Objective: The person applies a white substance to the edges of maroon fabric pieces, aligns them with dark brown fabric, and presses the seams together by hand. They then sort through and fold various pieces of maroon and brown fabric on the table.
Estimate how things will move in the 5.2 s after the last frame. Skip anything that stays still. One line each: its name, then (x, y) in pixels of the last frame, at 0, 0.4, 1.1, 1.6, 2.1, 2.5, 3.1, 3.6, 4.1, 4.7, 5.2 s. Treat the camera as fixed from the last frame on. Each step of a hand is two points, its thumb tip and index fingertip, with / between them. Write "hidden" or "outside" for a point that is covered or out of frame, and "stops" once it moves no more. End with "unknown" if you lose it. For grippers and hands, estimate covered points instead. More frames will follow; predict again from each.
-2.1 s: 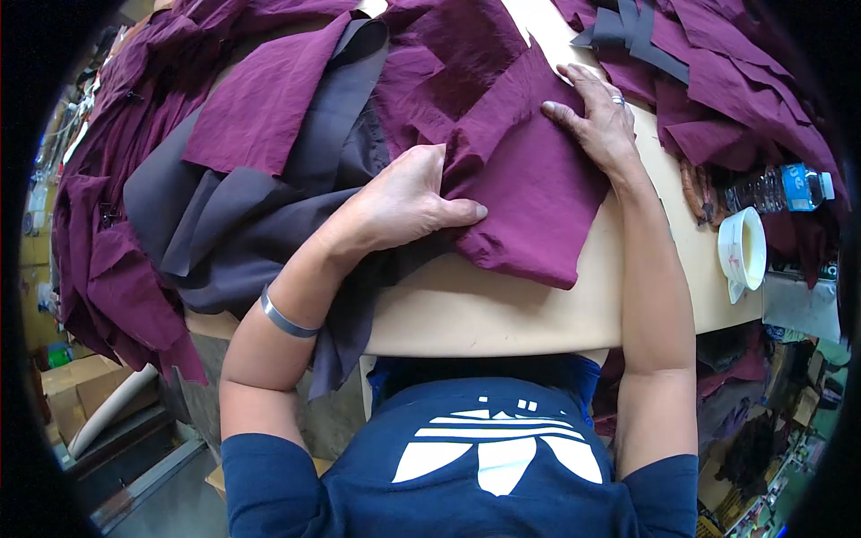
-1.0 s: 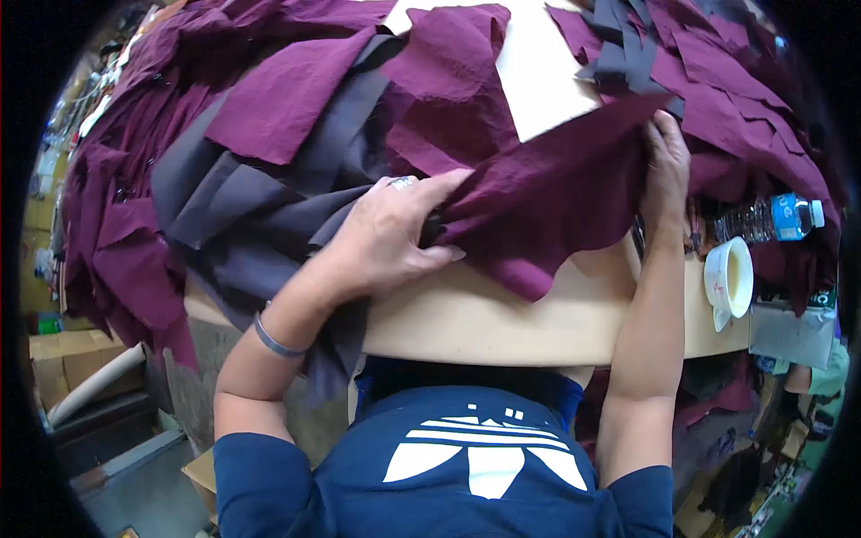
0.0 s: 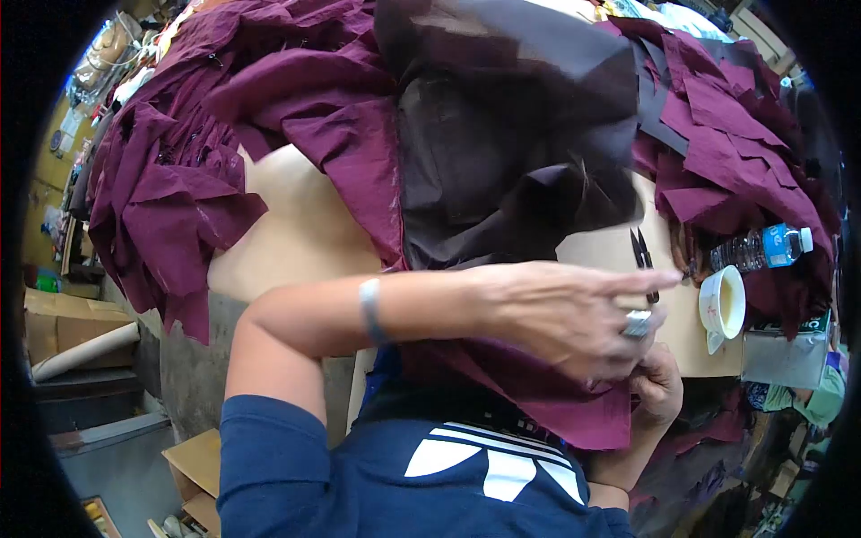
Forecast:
maroon garment piece with dark brown lining: (464, 195) (463, 193) (431, 185) (471, 194) (493, 205) (462, 197) (402, 216) (387, 217) (376, 219) (429, 215) (424, 217)
left hand: (598, 341)/(615, 335) (432, 200)/(440, 172) (288, 161)/(288, 145) (431, 238)/(437, 190) (390, 241)/(401, 188) (361, 199)/(345, 157) (290, 262)/(292, 206) (308, 277)/(299, 175) (263, 273)/(239, 196) (353, 218)/(359, 177) (329, 172)/(330, 212)
right hand: (622, 386)/(609, 373) (606, 357)/(594, 354) (682, 281)/(659, 262) (656, 284)/(645, 269) (660, 284)/(652, 272) (647, 272)/(643, 259) (647, 266)/(643, 250) (426, 271)/(410, 259) (449, 291)/(430, 283) (523, 211)/(518, 191) (508, 203)/(499, 179)

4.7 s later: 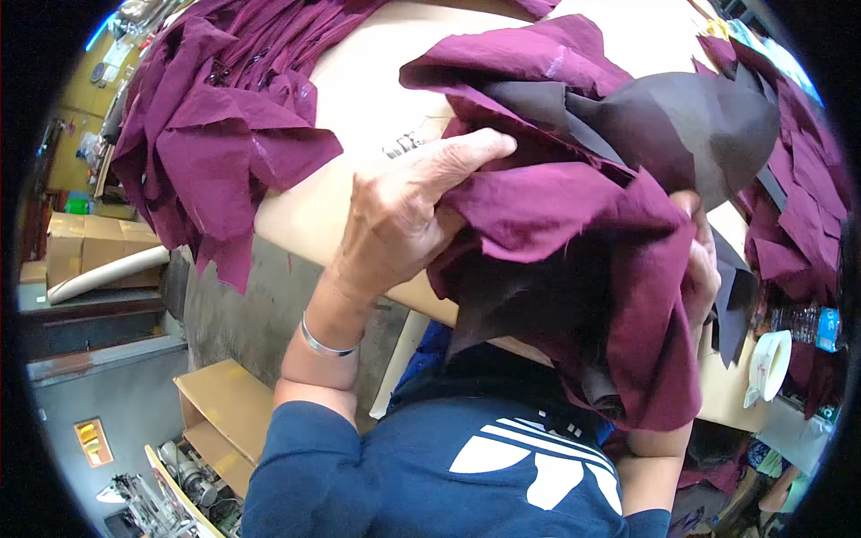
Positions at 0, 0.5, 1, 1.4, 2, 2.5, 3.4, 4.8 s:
maroon garment piece with dark brown lining: (579, 215) (570, 214) (524, 204) (537, 209) (530, 170) (532, 221) (504, 196) (503, 185)
left hand: (480, 191)/(505, 144) (461, 125)/(455, 178) (256, 114)/(270, 98) (529, 125)/(574, 58) (452, 13)/(486, 10) (532, 197)/(549, 158) (492, 105)/(490, 85) (90, 163)/(72, 171)
right hand: (673, 242)/(670, 216) (653, 223)/(647, 191) (648, 206)/(642, 163) (612, 230)/(607, 179) (608, 234)/(605, 205) (643, 202)/(635, 171) (636, 210)/(634, 200) (686, 204)/(671, 168)

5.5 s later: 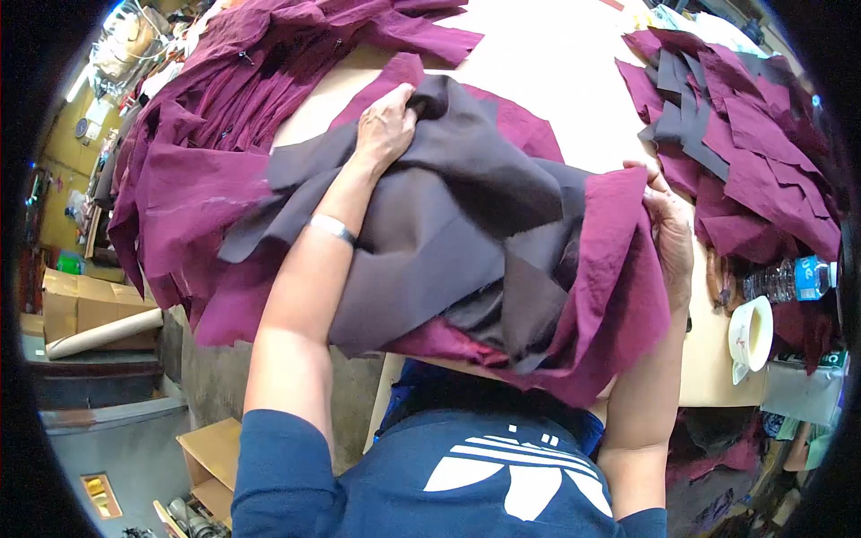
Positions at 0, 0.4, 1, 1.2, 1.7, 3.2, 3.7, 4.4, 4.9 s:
maroon garment piece with dark brown lining: (430, 229) (455, 193) (409, 224) (402, 226) (395, 235) (444, 299) (455, 268) (421, 324) (410, 347)
left hand: (410, 108)/(411, 95) (228, 24)/(256, 6) (201, 228)/(224, 216) (192, 195)/(228, 161) (154, 214)/(183, 165) (355, 140)/(337, 122) (246, 36)/(266, 6) (325, 259)/(291, 199) (227, 459)/(282, 474)
right hand: (641, 189)/(625, 159) (698, 183)/(689, 164) (720, 190)/(713, 172) (718, 191)/(713, 175) (710, 193)/(706, 172) (700, 180)/(695, 169) (730, 198)/(728, 187) (681, 168)/(683, 148) (573, 179)/(563, 172)

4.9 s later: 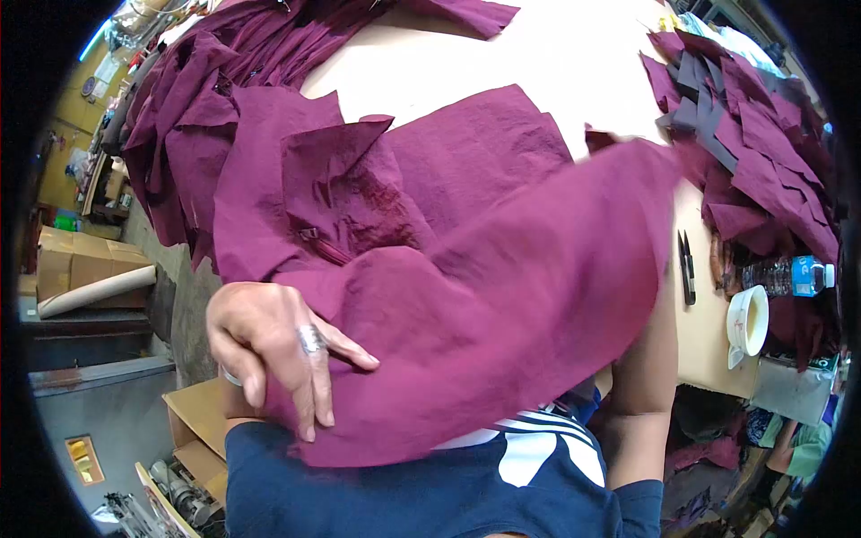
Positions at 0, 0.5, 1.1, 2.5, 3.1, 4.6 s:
maroon garment piece with dark brown lining: (451, 262) (475, 243) (498, 218) (441, 189) (453, 159) (244, 110)
left hand: (235, 370)/(297, 396) (471, 185)/(466, 152) (486, 272)/(517, 258) (360, 127)/(362, 113) (300, 143)/(316, 105) (186, 80)/(183, 52)
right hand: (599, 142)/(589, 137) (726, 136)/(728, 117) (752, 209)/(744, 180) (572, 228)/(573, 209) (722, 172)/(688, 128) (336, 117)/(326, 98)

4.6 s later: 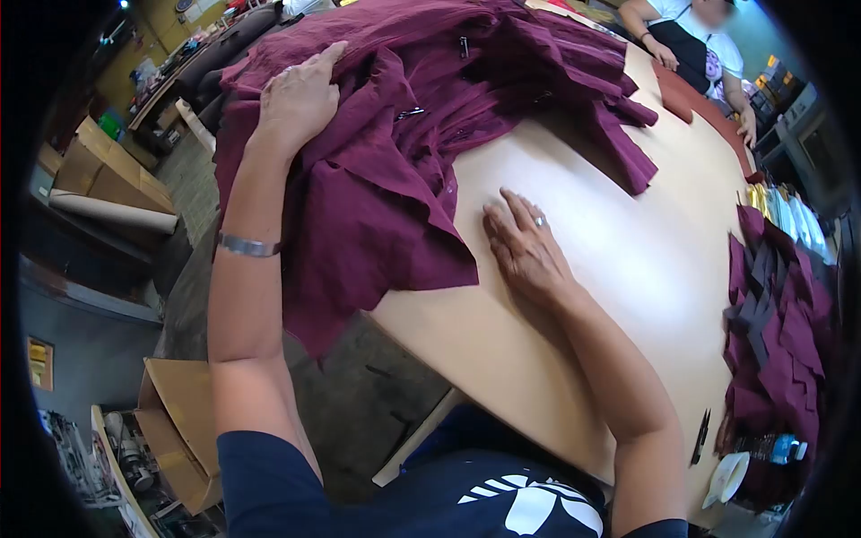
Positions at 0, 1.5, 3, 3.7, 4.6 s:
maroon garment piece with dark brown lining: (370, 148) (492, 112) stops
maroon garment piece with dark brown lining: hidden (821, 364) (804, 341) (824, 347) (824, 345)
left hand: (332, 84)/(340, 41) (585, 389)/(610, 371) (582, 388)/(603, 367) (583, 389)/(607, 366) (589, 390)/(614, 369)
right hand: (497, 237)/(492, 208) (827, 372)/(831, 356) (818, 335)/(817, 338) unknown

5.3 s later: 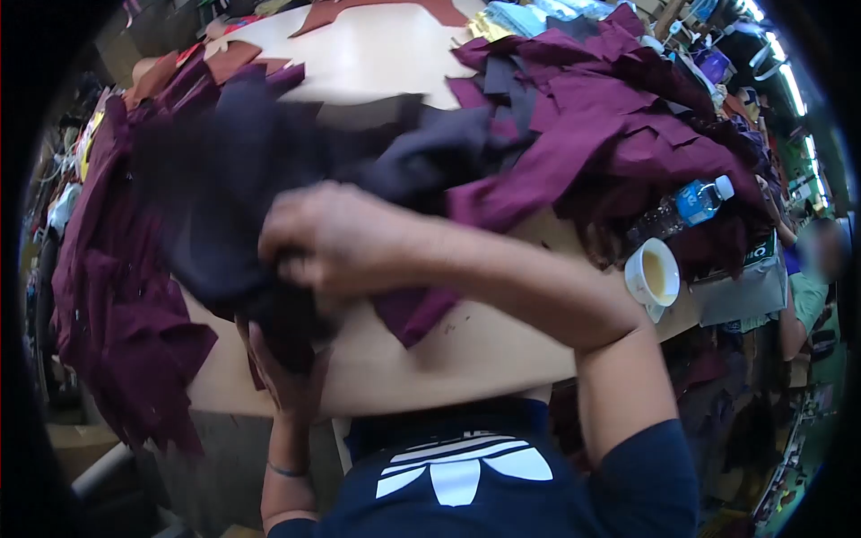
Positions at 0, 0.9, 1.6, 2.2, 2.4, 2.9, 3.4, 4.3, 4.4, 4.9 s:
maroon garment piece with dark brown lining: (383, 182) (320, 282) (300, 273) (280, 264) (259, 266) (256, 277) (286, 309) (305, 293) (311, 287) (318, 290)
left hand: (316, 349)/(252, 322) (353, 388)/(368, 368) (349, 333)/(341, 306) (382, 289)/(389, 258) (391, 281)/(400, 252) (299, 183)/(291, 185) (361, 336)/(360, 292) (386, 313)/(411, 289) (387, 315)/(414, 289) (408, 325)/(410, 308)
right hand: (290, 271)/(278, 256) (456, 314)/(462, 261) (476, 288)/(463, 257) (472, 275)/(478, 264) (467, 276)/(475, 266) (489, 309)/(498, 301) (569, 285)/(577, 270) (519, 234)/(506, 226) (520, 233)/(505, 223) (487, 304)/(483, 271)

